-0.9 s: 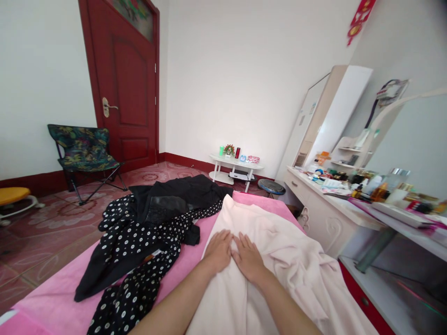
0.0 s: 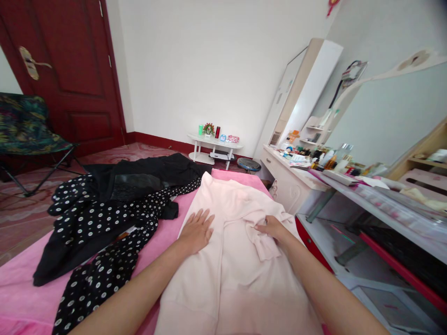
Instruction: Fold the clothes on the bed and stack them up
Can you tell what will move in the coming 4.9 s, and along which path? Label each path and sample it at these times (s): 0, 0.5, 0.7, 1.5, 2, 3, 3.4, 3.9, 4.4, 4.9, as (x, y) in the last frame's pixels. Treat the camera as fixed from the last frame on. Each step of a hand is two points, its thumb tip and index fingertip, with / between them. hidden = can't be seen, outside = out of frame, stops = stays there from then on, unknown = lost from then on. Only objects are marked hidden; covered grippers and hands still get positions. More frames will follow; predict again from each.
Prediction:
pale pink sweatshirt: (234, 247) (236, 241) (235, 237) (233, 216) (228, 229) (239, 244) (238, 243) (239, 243) (232, 236) (234, 234)
left hand: (211, 229)/(214, 217) (211, 229)/(214, 216) (211, 228)/(214, 215) (212, 232)/(215, 214) (211, 220)/(214, 211) (213, 228)/(217, 217) (213, 229)/(217, 217) (214, 228)/(217, 217) (195, 205)/(195, 198) (200, 213)/(200, 202)
right hand: (257, 227)/(260, 225) (266, 221)/(262, 218) (238, 194)/(237, 191) (222, 181)/(221, 180) (210, 192)/(207, 188) (274, 203)/(274, 208) (260, 207)/(264, 210) (273, 183)/(273, 187) (219, 266)/(212, 245) (235, 269)/(234, 234)

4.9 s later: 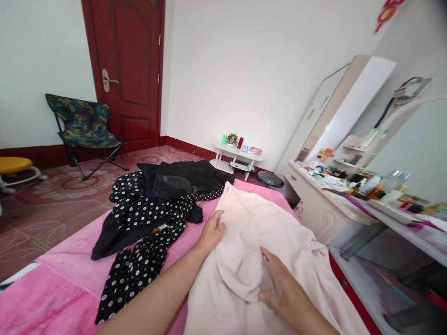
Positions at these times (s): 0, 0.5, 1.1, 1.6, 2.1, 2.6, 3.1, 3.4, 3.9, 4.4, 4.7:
pale pink sweatshirt: (260, 253) (261, 255) (266, 270) (269, 268) (275, 269) (271, 268) (262, 261) (253, 252) (255, 243) (258, 260) (261, 270)
left hand: (224, 223)/(225, 212) (224, 225)/(227, 215) (210, 261)/(230, 248) (221, 327)/(245, 277) unknown
right hand: (261, 293)/(260, 253) (268, 269)/(277, 274) outside (250, 295)/(239, 288) (256, 249)/(253, 243) (272, 332)/(255, 328) (250, 272)/(245, 275) (248, 226)/(244, 219) (241, 226)/(239, 214) (248, 241)/(245, 228) (334, 276)/(342, 277)

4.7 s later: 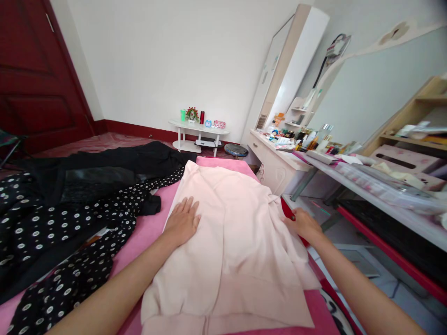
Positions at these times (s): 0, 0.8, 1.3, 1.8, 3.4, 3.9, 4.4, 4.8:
pale pink sweatshirt: (227, 234) (218, 234) (219, 236) (208, 237) (201, 231) (205, 213) (197, 221) (198, 225)
left hand: (199, 216)/(198, 203) (196, 218)/(206, 210) (189, 198)/(195, 190) (183, 148)/(187, 148) (196, 201)/(198, 200) (193, 200)/(193, 187) (191, 197)/(197, 190) (162, 177)/(162, 170)
right hand: (284, 218)/(289, 216) (243, 209)/(234, 199) (274, 260)/(275, 239) (237, 252)/(235, 225) (236, 305)/(232, 305) (224, 181)/(227, 178) (210, 193)/(215, 185) (212, 192)/(216, 185)

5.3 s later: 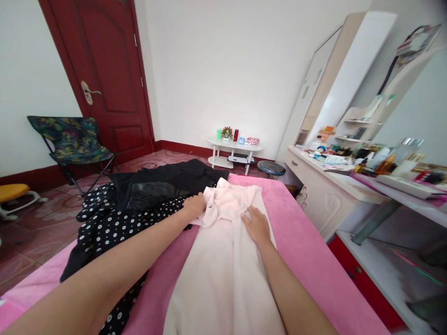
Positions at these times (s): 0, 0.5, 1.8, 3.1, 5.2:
pale pink sweatshirt: (227, 249) (229, 269) (231, 236) (233, 288) (251, 218)
left hand: (204, 205)/(201, 199) (236, 238)/(234, 232) (248, 234)/(235, 212) (169, 312)/(200, 296) (224, 225)/(231, 225)
right hand: (244, 215)/(247, 208) (261, 209)/(261, 205) unknown

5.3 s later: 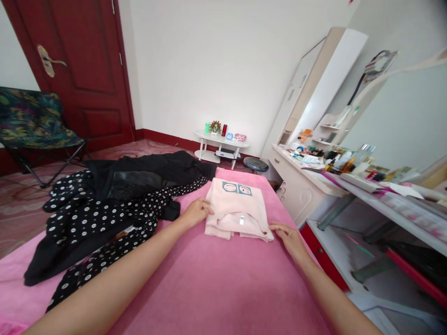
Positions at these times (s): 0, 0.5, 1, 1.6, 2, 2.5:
pale pink sweatshirt: (237, 207) (238, 204) (241, 204) (255, 180) stops
left hand: (209, 212)/(214, 214) (237, 219)/(237, 211) (212, 200)/(216, 196) (217, 206)/(221, 204) stops
right hand: (274, 231)/(268, 229) (234, 193)/(242, 195) (237, 202)/(246, 195) (258, 183)/(257, 171) (252, 189)/(246, 178) (245, 190)/(247, 184)

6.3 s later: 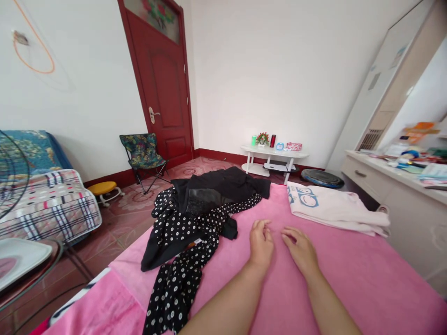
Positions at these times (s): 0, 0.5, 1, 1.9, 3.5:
black top with glossy print: (215, 189) (215, 189) (221, 190) (261, 232) outside
left hand: (266, 232)/(272, 223) (209, 179)/(195, 167) (204, 186)/(202, 188) (254, 235)/(265, 225) (259, 265)/(259, 249)
right hand: (285, 235)/(280, 233) (285, 238)/(280, 235) (285, 238)/(280, 235) (295, 228)/(294, 222) (435, 277)/(438, 264)

